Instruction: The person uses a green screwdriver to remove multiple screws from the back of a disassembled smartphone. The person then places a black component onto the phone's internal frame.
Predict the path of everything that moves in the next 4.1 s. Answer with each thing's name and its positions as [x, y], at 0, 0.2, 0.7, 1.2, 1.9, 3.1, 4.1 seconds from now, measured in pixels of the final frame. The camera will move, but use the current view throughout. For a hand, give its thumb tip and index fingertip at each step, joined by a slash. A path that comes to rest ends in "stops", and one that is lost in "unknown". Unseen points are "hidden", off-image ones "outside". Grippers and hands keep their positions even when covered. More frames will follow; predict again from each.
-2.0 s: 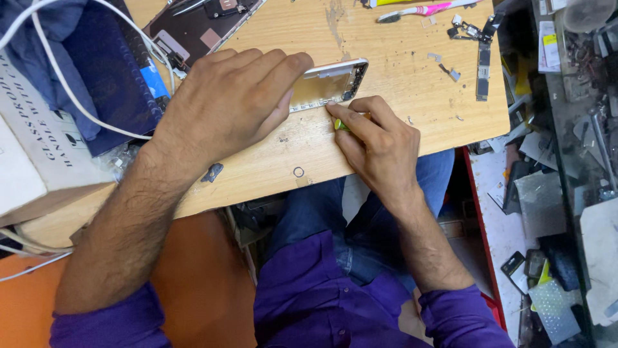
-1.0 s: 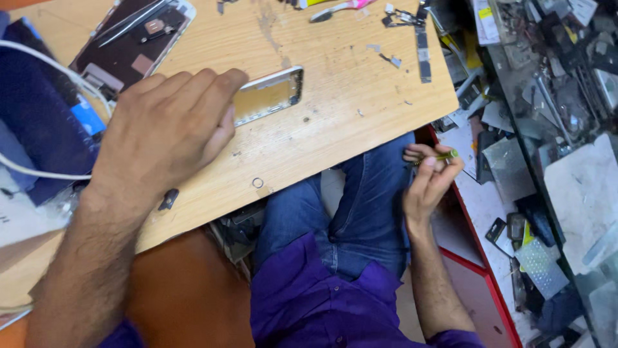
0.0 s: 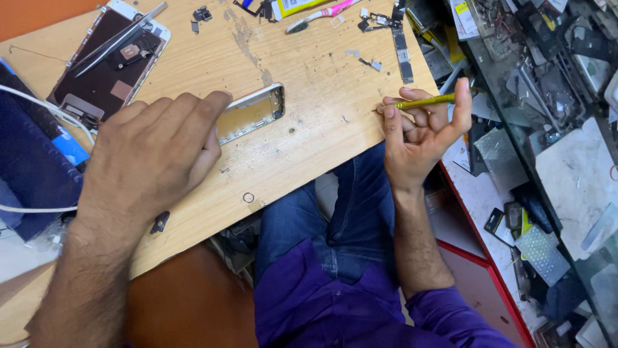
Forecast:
green screwdriver: [420, 102] [434, 102] [321, 97] [295, 108] [299, 112] [328, 94] [304, 101]
left hand: [213, 128]/[217, 93] [216, 136]/[227, 95] [224, 153]/[220, 133] [228, 143]/[214, 130] [232, 144]/[218, 130] [220, 135]/[226, 123] [226, 151]/[236, 125]
right hand: [393, 107]/[466, 93] [405, 98]/[492, 92] [289, 124]/[383, 61] [267, 127]/[351, 79] [270, 127]/[351, 92] [303, 105]/[381, 71] [284, 116]/[329, 83]

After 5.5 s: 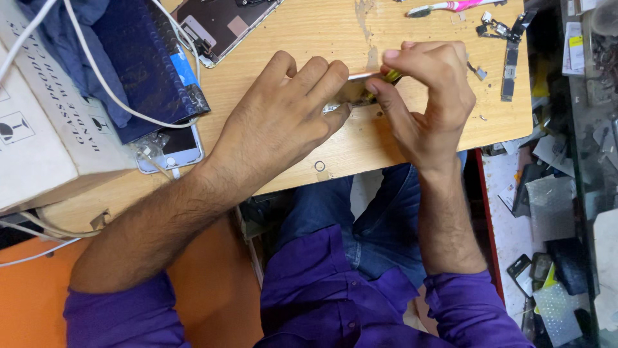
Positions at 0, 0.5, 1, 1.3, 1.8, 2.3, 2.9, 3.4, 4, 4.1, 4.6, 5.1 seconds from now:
green screwdriver: [388, 79] [380, 85] [382, 85] [382, 85] [390, 80] [475, 151] [524, 171] [501, 130] [440, 107] [421, 95] [405, 95] [403, 100]
left hand: [322, 117]/[331, 101] [321, 118]/[332, 100] [322, 114]/[333, 98] [319, 117]/[332, 101] [318, 114]/[334, 98] [320, 109]/[345, 98] [332, 109]/[336, 97] [334, 108]/[335, 92] [329, 110]/[323, 97] [329, 112]/[324, 95] [324, 104]/[321, 99] [320, 104]/[320, 97]
right hand: [365, 75]/[386, 49] [375, 74]/[387, 47] [375, 75]/[386, 47] [381, 71]/[383, 44] [371, 77]/[383, 50] [481, 151]/[536, 132] [497, 159]/[592, 188] [472, 124]/[558, 134] [414, 111]/[510, 96] [392, 101]/[491, 79] [372, 99]/[467, 81] [372, 102]/[465, 90]

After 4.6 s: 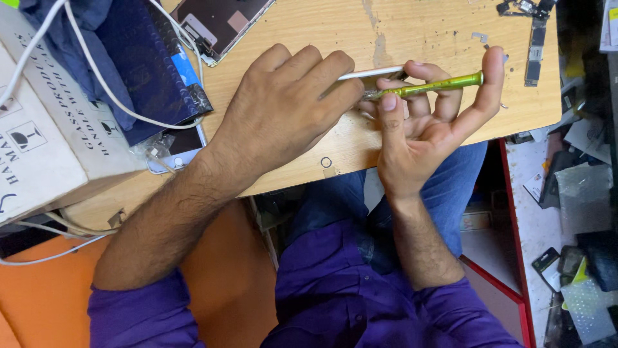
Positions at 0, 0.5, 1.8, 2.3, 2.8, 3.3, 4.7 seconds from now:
smartphone back housing: [366, 83] [365, 85] [365, 82] [374, 78] [377, 74] [373, 77] [344, 91]
green screwdriver: [425, 88] [423, 93] [418, 98] [433, 88] [403, 80] [391, 84] [376, 87]
left hand: [338, 100]/[335, 95] [333, 101]/[333, 93] [337, 100]/[332, 91] [334, 97]/[359, 75] [339, 94]/[359, 59] [339, 95]/[361, 58] [328, 82]/[346, 26]
right hand: [389, 94]/[496, 71] [389, 97]/[493, 81] [383, 100]/[487, 89] [400, 88]/[497, 73] [374, 88]/[442, 65] [371, 92]/[425, 62] [378, 68]/[396, 52]

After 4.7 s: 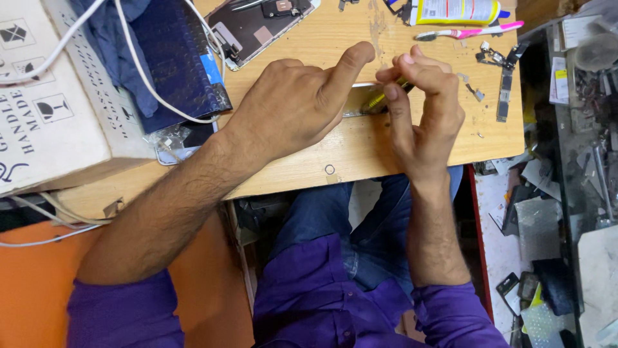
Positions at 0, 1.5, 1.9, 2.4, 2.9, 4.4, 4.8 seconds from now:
green screwdriver: [384, 97] [513, 148] [505, 153] [508, 139] [358, 126] [532, 188] [531, 132]
left hand: [340, 91]/[364, 42] [335, 95]/[354, 62] [336, 91]/[362, 59] [336, 90]/[360, 64] [340, 96]/[363, 62] [334, 96]/[364, 72] [331, 104]/[356, 90]
right hand: [386, 82]/[404, 68] [491, 141]/[501, 129] [480, 139]/[485, 130] [482, 134]/[489, 130] [346, 125]/[353, 113] [500, 177]/[585, 195] [496, 130]/[589, 139]

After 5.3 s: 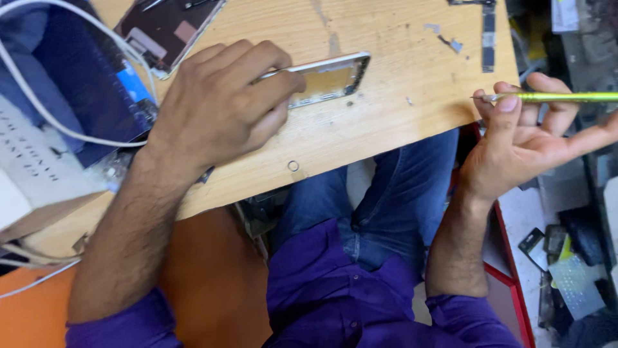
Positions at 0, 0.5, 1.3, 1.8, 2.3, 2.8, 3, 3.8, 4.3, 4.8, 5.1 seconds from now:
green screwdriver: [550, 97] [381, 58] [371, 73] [369, 77] [367, 80] [365, 78] [367, 79] [368, 79] [368, 78] [379, 78] [389, 66]
left hand: [284, 102]/[282, 92] [292, 106]/[280, 87] [294, 101]/[283, 85] [295, 103]/[282, 85] [297, 101]/[283, 88] [298, 105]/[283, 88] [303, 107]/[283, 88] [304, 107]/[287, 84] [306, 104]/[287, 83] [302, 110]/[288, 80] [291, 98]/[291, 91]
right hand: [506, 90]/outside [340, 76]/[448, 40] [328, 89]/[441, 56] [326, 90]/[441, 60] [325, 92]/[431, 70] [326, 90]/[428, 64] [328, 93]/[428, 64] [331, 90]/[431, 62] [328, 90]/[431, 58] [339, 88]/[449, 65] [350, 82]/[446, 55]

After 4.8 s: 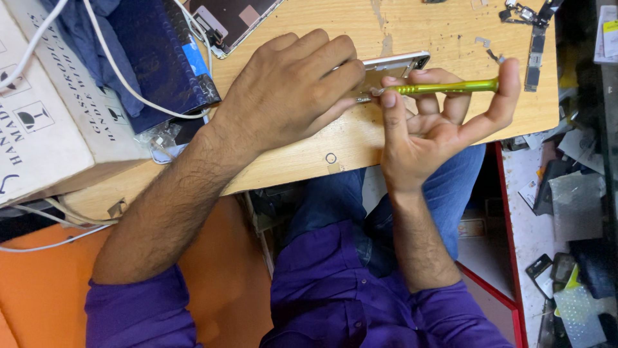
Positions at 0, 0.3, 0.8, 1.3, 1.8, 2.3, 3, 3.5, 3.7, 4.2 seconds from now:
smartphone back housing: [372, 77] [376, 83] [375, 85] [373, 86] [374, 86] [368, 91] [362, 90] [362, 88] [363, 86] [353, 88]
green screwdriver: [435, 88] [446, 78] [425, 85] [415, 87] [405, 93] [396, 85] [388, 80] [391, 79] [392, 76] [382, 78]
left hand: [352, 109]/[347, 78] [344, 96]/[346, 90] [341, 113]/[327, 109] [339, 113]/[327, 107] [340, 113]/[330, 107] [340, 113]/[325, 107] [337, 111]/[329, 109] [336, 106]/[323, 108] [337, 103]/[322, 107] [336, 107]/[326, 103]
right hand: [390, 93]/[509, 84] [401, 89]/[508, 74] [385, 93]/[473, 75] [380, 92]/[459, 74] [380, 91]/[444, 73] [385, 83]/[411, 62] [373, 72]/[403, 53] [376, 72]/[407, 56] [374, 75]/[408, 54] [357, 74]/[390, 57]

